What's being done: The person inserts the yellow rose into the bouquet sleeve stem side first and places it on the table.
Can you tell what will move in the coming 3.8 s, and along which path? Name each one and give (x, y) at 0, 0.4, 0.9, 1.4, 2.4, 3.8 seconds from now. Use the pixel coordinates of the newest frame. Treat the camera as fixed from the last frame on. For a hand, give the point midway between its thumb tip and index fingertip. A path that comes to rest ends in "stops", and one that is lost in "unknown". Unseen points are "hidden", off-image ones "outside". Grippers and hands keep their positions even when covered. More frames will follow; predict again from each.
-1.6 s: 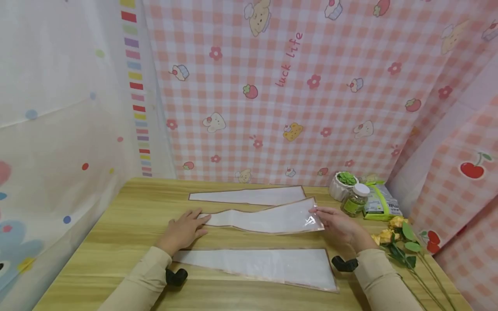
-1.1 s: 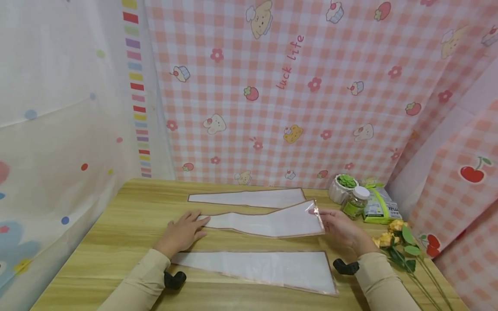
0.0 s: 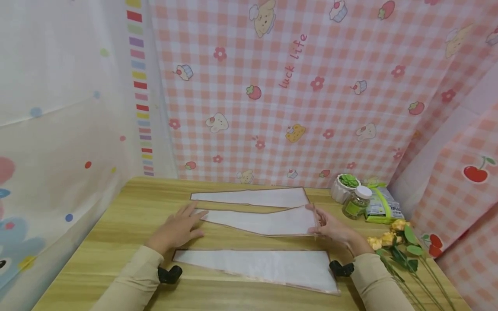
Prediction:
white tapered bouquet sleeve: (255, 222) (253, 226) (233, 224) (236, 228) (229, 234) (230, 227)
left hand: (208, 218) (244, 215) (288, 220) (304, 226) (297, 226) (286, 226)

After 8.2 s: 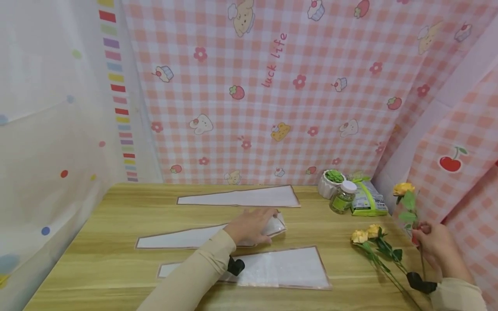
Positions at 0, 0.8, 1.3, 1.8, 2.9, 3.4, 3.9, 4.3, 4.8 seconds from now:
yellow rose with stem: (415, 223) (422, 215) (422, 207) (413, 191) (373, 180) (363, 176) (351, 179) (342, 182) (333, 187)
right hand: (408, 225) (410, 217) (409, 211) (399, 199) (362, 187) (347, 181) (336, 183) (327, 185) (322, 187)

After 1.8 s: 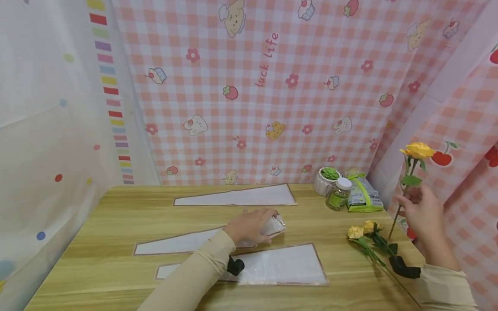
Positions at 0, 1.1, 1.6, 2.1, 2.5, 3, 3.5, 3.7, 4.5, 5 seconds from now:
yellow rose with stem: (406, 186) (367, 176) (356, 172) (345, 176) (336, 178) (328, 184) (323, 186) (321, 189) (310, 196) (305, 200)
left hand: (273, 225) (275, 224) (275, 223) (276, 222) (277, 222) (278, 222) (278, 218) (278, 217) (279, 213) (279, 213)
right hand: (393, 194) (356, 183) (341, 178) (330, 180) (322, 182) (317, 184) (314, 186) (313, 187) (304, 193) (298, 197)

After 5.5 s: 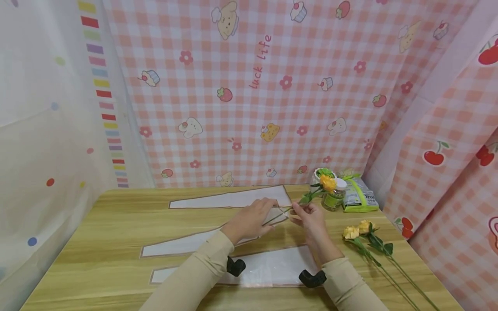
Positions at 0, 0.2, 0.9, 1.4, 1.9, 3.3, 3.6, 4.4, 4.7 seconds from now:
yellow rose with stem: (298, 205) (296, 206) (292, 207) (290, 206) (288, 207) (287, 207) (286, 208) (282, 209) (278, 210)
right hand: (291, 202) (290, 203) (285, 204) (285, 205) (286, 205) (312, 188) (311, 189) (310, 193) (305, 195)

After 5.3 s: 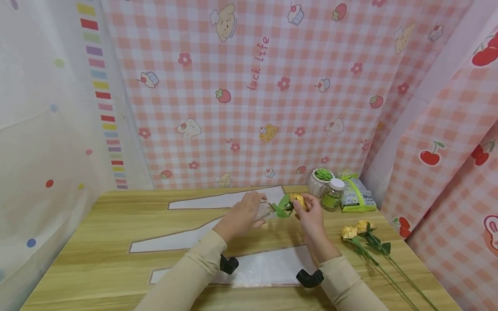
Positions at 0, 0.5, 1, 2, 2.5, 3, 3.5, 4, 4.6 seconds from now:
white tapered bouquet sleeve: (204, 233) (203, 233) (200, 234) (201, 233) (200, 237) (198, 240) (198, 242) (197, 242) (192, 249)
yellow rose with stem: (271, 212) (272, 212) (270, 212) (264, 215) (263, 216) (260, 218) stops
right hand: (295, 196) (295, 196) (292, 195) (286, 198) (287, 198) (286, 202) (284, 206) (271, 217) (275, 213)

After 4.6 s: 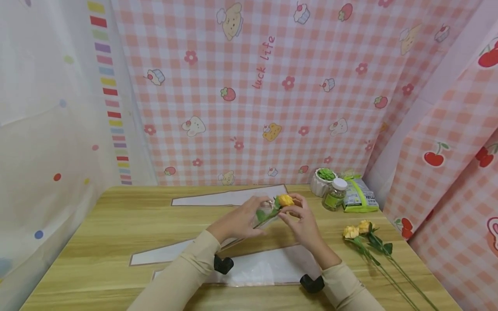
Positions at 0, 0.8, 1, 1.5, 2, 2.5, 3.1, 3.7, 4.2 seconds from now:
white tapered bouquet sleeve: (195, 244) (195, 237) (199, 233) (201, 232) (202, 233) (200, 231) (202, 228) (206, 222) (205, 223)
left hand: (266, 213) (263, 212) (265, 212) (267, 213) (269, 213) (258, 212) (257, 213) (254, 209) (253, 209)
right hand: (277, 211) (284, 199) (282, 202) (281, 204) (281, 203) (284, 201) (282, 202) (278, 207) (277, 203)

